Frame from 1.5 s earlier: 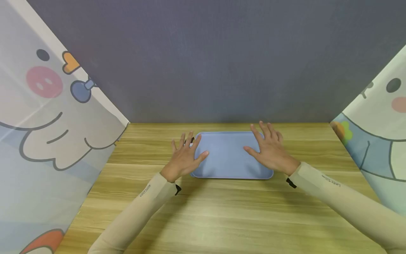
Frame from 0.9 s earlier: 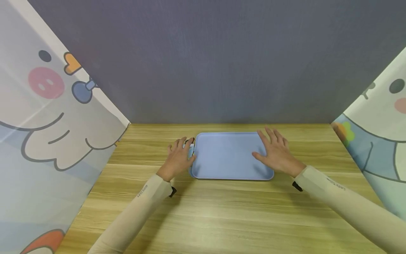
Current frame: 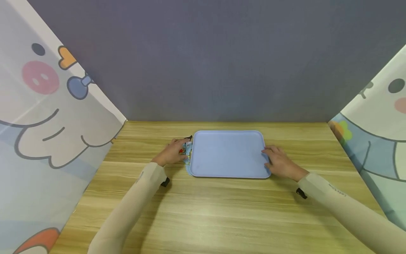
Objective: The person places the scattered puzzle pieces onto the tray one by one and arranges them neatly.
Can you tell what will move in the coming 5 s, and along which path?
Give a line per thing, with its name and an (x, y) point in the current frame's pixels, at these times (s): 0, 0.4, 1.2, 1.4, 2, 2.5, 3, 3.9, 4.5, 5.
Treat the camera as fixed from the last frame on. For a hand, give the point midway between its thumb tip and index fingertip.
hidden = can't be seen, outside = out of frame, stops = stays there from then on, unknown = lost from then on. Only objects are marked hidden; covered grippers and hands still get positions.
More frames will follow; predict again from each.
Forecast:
light blue puzzle piece with white corner: (188, 148) (188, 148) (189, 148) (189, 148) (189, 149) (193, 146) (200, 146) stops
left hand: (187, 149) (187, 149) (188, 149) (189, 150) (189, 150) (192, 146) (198, 148) (201, 146) (192, 147) (183, 149)

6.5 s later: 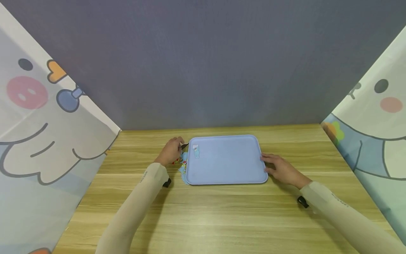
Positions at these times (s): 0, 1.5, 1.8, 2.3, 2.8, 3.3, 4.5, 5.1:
light blue puzzle piece with teal mark: (184, 146) (203, 150) stops
left hand: (181, 147) (204, 153) (204, 153) (205, 152) (205, 150) (190, 151) (177, 158) (184, 160)

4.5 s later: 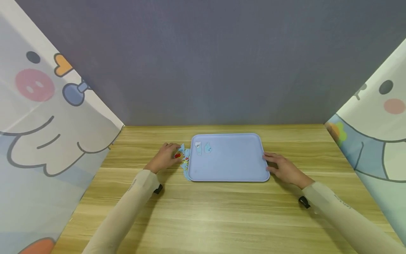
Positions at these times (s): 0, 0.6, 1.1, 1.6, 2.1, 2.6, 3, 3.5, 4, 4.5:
light blue puzzle piece with red spot: (187, 152) (186, 152) (183, 150) (186, 147) (196, 146) (205, 144) (213, 145) (218, 146) stops
left hand: (179, 155) (187, 157) (184, 154) (188, 151) (199, 149) (209, 148) (216, 149) (219, 151) (219, 152) (212, 150)

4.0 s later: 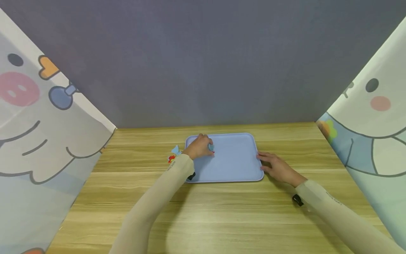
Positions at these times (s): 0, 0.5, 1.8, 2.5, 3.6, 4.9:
narrow light blue puzzle piece: (180, 175) (180, 175) (180, 175) (180, 174) (171, 168) (169, 168)
left hand: (213, 152) (206, 150) (177, 162) (179, 173) (173, 174) (170, 173)

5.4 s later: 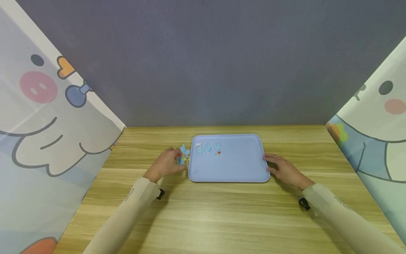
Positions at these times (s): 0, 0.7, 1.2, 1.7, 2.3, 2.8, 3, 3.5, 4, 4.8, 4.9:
narrow light blue puzzle piece: (181, 161) (190, 153) (202, 150) (214, 147) (227, 146) stops
left hand: (182, 163) (195, 156) (206, 156) (218, 152) (230, 153) (232, 153) (229, 151) (213, 146) (193, 147) (182, 151) (181, 151)

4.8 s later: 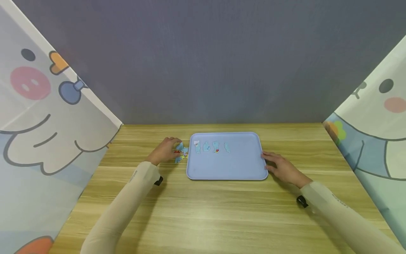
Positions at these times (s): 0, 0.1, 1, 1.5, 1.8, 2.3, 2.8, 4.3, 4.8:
triangular light blue puzzle piece: (180, 146) (180, 146) (178, 147) (173, 148) (172, 148) (173, 148) (172, 150) (183, 146) (197, 157)
left hand: (180, 150) (179, 149) (179, 150) (173, 152) (172, 152) (172, 152) (169, 153) (182, 149) (195, 161)

